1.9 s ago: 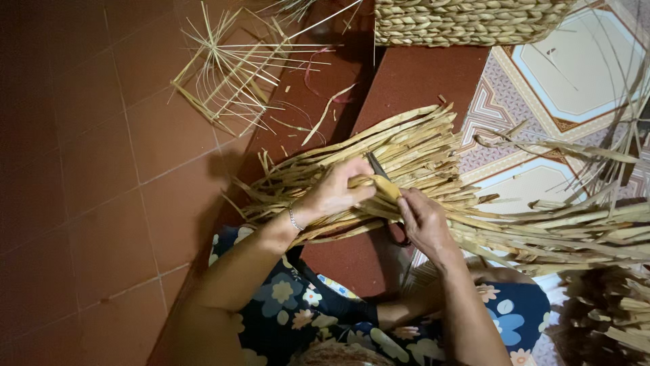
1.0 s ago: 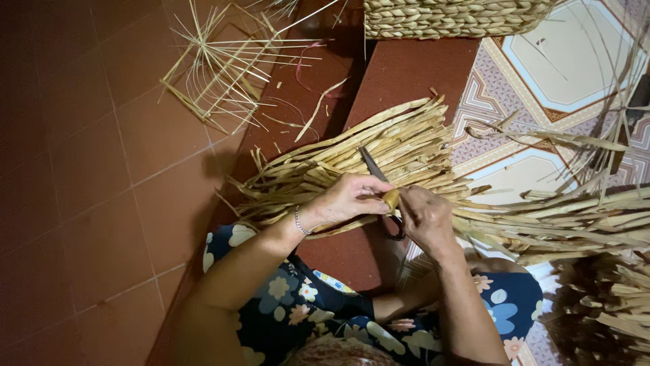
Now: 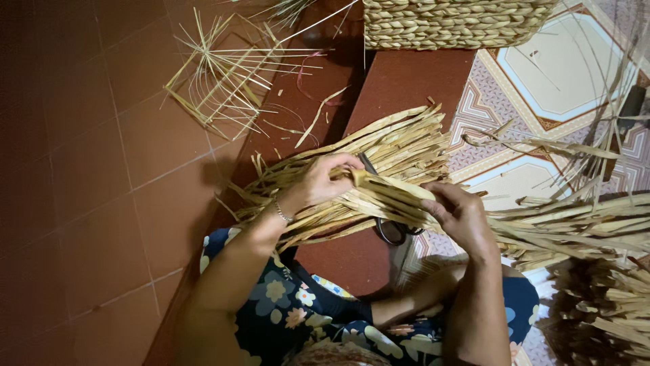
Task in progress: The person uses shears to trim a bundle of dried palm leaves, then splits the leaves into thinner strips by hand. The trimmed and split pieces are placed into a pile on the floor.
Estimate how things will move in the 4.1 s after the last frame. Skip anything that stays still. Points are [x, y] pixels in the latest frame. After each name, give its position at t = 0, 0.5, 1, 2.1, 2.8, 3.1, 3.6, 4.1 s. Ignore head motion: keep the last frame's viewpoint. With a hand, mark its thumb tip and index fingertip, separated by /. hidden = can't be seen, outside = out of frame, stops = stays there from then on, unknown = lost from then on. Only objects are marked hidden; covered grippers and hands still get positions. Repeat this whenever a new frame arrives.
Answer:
long flat dried leaf strip: [404, 188] [398, 188] [401, 192] [390, 198] [385, 198] [399, 191] [420, 175] [415, 192]
left hand: [357, 180]/[366, 170] [373, 184]/[377, 173] [376, 190]/[377, 193] [386, 207]/[393, 189] [381, 193]/[383, 191] [360, 185]/[368, 180] [356, 182]/[363, 152] [390, 198]/[401, 180]
right hand: [423, 202]/[428, 186] [417, 200]/[416, 188] [418, 190]/[420, 187] [400, 201]/[401, 193] [390, 206]/[392, 196] [409, 199]/[417, 192] [440, 191]/[443, 183] [432, 199]/[434, 196]

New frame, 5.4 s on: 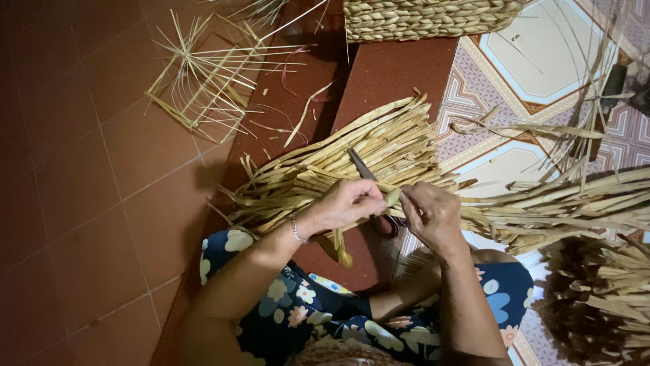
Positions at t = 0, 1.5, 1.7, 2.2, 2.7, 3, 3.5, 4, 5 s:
long flat dried leaf strip: [394, 196] [445, 172] [458, 173] [376, 188] [372, 187] [374, 183] [372, 178] [388, 189] [386, 200]
left hand: [381, 205]/[380, 205] [348, 206]/[353, 191] [337, 191]/[340, 184] [353, 195]/[359, 174] [330, 173]/[351, 163] [335, 174]/[347, 163] [353, 178]/[352, 166] [351, 185]/[371, 170] [384, 214]/[383, 185]
right hand: [403, 194]/[404, 191] [503, 170]/[505, 166] [550, 176]/[549, 171] [391, 190]/[390, 185] [388, 203]/[390, 203] [391, 195]/[389, 202] [385, 194]/[384, 178] [408, 193]/[404, 205] [397, 201]/[392, 188]

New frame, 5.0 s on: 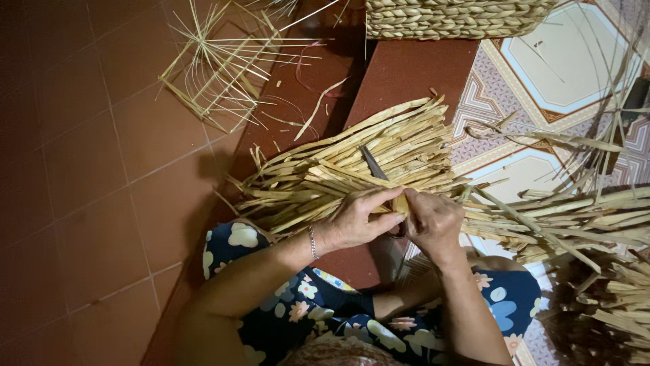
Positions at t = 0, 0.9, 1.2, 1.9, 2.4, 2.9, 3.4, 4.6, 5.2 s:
long flat dried leaf strip: [401, 203] [389, 190] [413, 187] [456, 168] [496, 172] [529, 178] [536, 220] [601, 227] outside
bunch of long dried leaves: [482, 221] [482, 221] [482, 221] [482, 221] [482, 221] [482, 221] [482, 221] [482, 221] [495, 209]
left hand: [398, 217]/[400, 189] [382, 193]/[390, 178] [342, 172]/[352, 156] [423, 189]/[426, 174] [468, 196]/[467, 212] [487, 223]/[483, 241] [447, 287]/[442, 303] [538, 243]/[549, 234] [472, 223]/[482, 217]
right hand: [412, 205]/[408, 191] [403, 197]/[404, 183] [390, 203]/[371, 205] [459, 165]/[448, 160] [557, 129]/[533, 135] outside/[639, 85] outside [612, 229]/[616, 231] [648, 242]/outside

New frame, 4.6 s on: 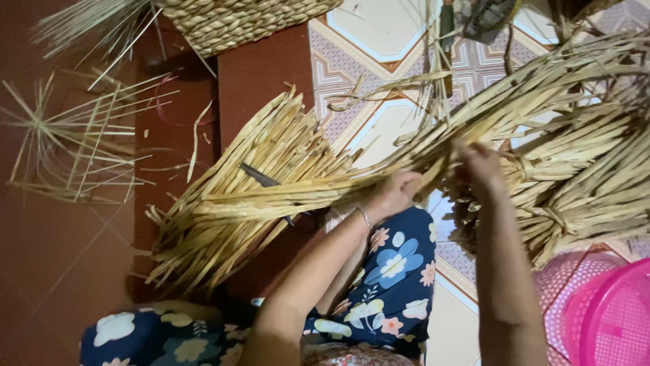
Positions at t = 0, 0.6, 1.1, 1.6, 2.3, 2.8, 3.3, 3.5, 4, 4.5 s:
long flat dried leaf strip: [452, 153] [502, 128] hidden hidden hidden hidden hidden hidden hidden hidden
long pale dried leaf strip: hidden hidden hidden [453, 124] [421, 124] [317, 178] [280, 200] [274, 204] [294, 203] [293, 211]
bunch of long dried leaves: [350, 185] [355, 185] [340, 181] [326, 147] [317, 150] stops
left hand: [415, 188]/[421, 175] [363, 195]/[367, 186] [347, 190]/[348, 183] [346, 146]/[356, 124] [356, 162]/[360, 161] [256, 187]/[256, 171] [242, 201]/[242, 186] [241, 203]/[238, 188] [280, 220]/[282, 222] [271, 213]/[273, 206]
right hand: [460, 150]/[466, 149] [483, 151]/[521, 131] [501, 141]/[531, 129] [440, 165]/[455, 152] [428, 154]/[436, 137] [336, 179]/[332, 169] [311, 206]/[308, 199] [312, 210]/[303, 210] [313, 198]/[309, 188] [317, 211]/[313, 207]

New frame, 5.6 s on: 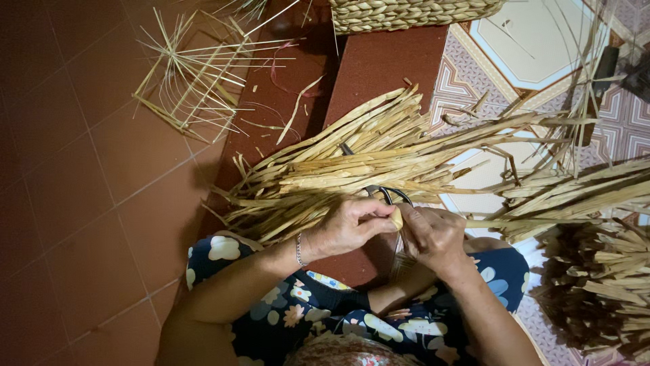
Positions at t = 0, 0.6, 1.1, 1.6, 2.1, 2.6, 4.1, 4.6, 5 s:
long pale dried leaf strip: [397, 217] [382, 198] [401, 191] [390, 198] [392, 205] [389, 201] [394, 185] [406, 165] [441, 163]
left hand: [393, 229]/[398, 212] [376, 199]/[376, 199] [364, 184]/[372, 165] [355, 192]/[374, 169] [378, 214]/[377, 222] [376, 202]/[374, 201] [363, 191]/[366, 181] [366, 190]/[362, 199] [382, 217]/[385, 200]
right hand: [403, 219]/[401, 202] [399, 203]/[394, 182] [414, 207]/[417, 195] [406, 216]/[400, 204] [408, 198]/[407, 195] [404, 207]/[403, 200] [417, 190]/[418, 179] [440, 168]/[425, 178] [464, 146]/[448, 143]

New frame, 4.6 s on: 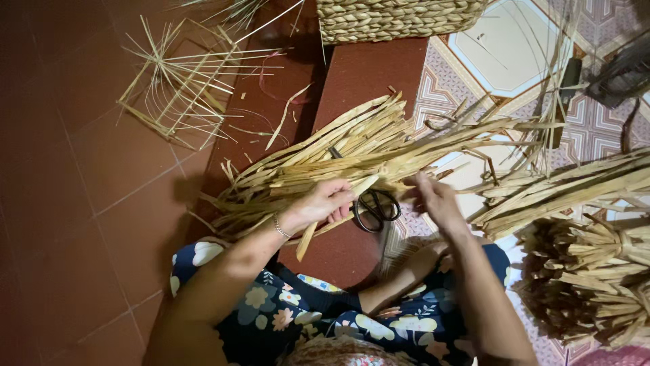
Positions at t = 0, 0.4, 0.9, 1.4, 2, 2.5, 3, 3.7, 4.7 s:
long pale dried leaf strip: [391, 170] [425, 167] [450, 156] [462, 173] [521, 199] [593, 188] [595, 191] [544, 206] [544, 206]
flat yellow dried leaf strip: hidden hidden hidden hidden hidden hidden hidden [387, 178] [344, 176]
left hand: [352, 196]/[349, 204] [368, 221]/[370, 205] [441, 173]/[440, 187] [433, 204]/[432, 217] [437, 249]/[436, 264] [465, 217]/[456, 218] [486, 230]/[492, 211] [345, 187]/[347, 184] [312, 164]/[313, 159]
right hand: [422, 173]/[408, 183] [443, 152]/[428, 150] [472, 134]/[460, 139] [504, 126]/[501, 126] [638, 137]/[640, 135] outside [567, 191]/[570, 188] [421, 176]/[423, 172] [371, 189]/[369, 180]

